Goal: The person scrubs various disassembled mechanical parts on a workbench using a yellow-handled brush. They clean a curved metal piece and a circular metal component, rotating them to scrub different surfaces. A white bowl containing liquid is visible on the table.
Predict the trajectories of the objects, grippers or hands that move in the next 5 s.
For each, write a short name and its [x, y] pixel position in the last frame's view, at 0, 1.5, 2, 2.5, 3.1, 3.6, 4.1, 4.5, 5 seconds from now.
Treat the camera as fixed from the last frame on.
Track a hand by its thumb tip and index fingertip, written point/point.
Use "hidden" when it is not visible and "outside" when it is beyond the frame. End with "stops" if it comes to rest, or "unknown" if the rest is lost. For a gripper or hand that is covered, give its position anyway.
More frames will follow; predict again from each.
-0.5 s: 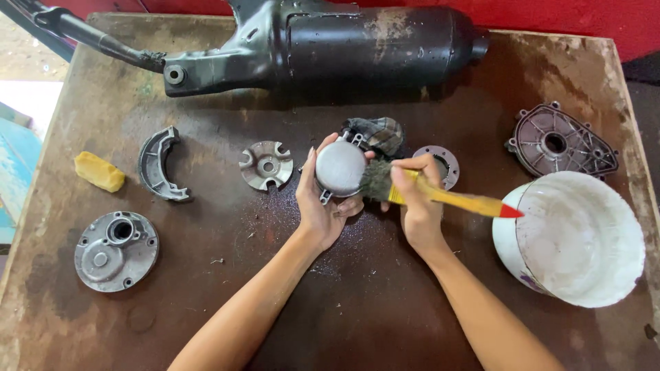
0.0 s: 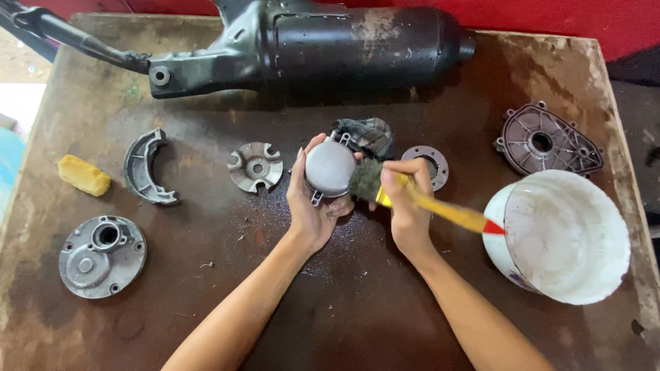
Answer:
round silver metal cover: [330, 168] [350, 182] [356, 184] [341, 177] [340, 173] [333, 170] [329, 167] [333, 168] [343, 176]
left hand: [299, 150]/[326, 131] [339, 169]/[348, 136] [352, 174]/[363, 147] [317, 156]/[339, 134] [306, 153]/[339, 137] [298, 155]/[331, 141] [301, 146]/[355, 155] [303, 151]/[361, 163] [310, 154]/[340, 144]
right hand: [390, 176]/[389, 172] [400, 174]/[396, 168] [406, 171]/[406, 165] [383, 180]/[384, 176] [378, 183]/[376, 183] [390, 170]/[388, 166] [387, 172]/[385, 170] [375, 184]/[375, 183] [367, 190]/[367, 187]

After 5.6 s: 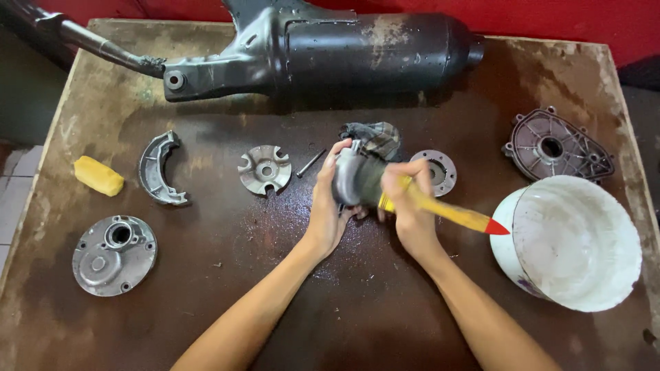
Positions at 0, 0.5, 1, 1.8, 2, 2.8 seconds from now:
left hand: [332, 161]/[352, 143] [334, 160]/[354, 143] [335, 163]/[356, 148] [336, 167]/[363, 155] [325, 165]/[352, 149] [330, 165]/[355, 150]
right hand: [396, 173]/[396, 172] [406, 169]/[404, 169] [407, 166]/[404, 163] [412, 168]/[414, 164] [396, 180]/[392, 178] [401, 174]/[399, 173]

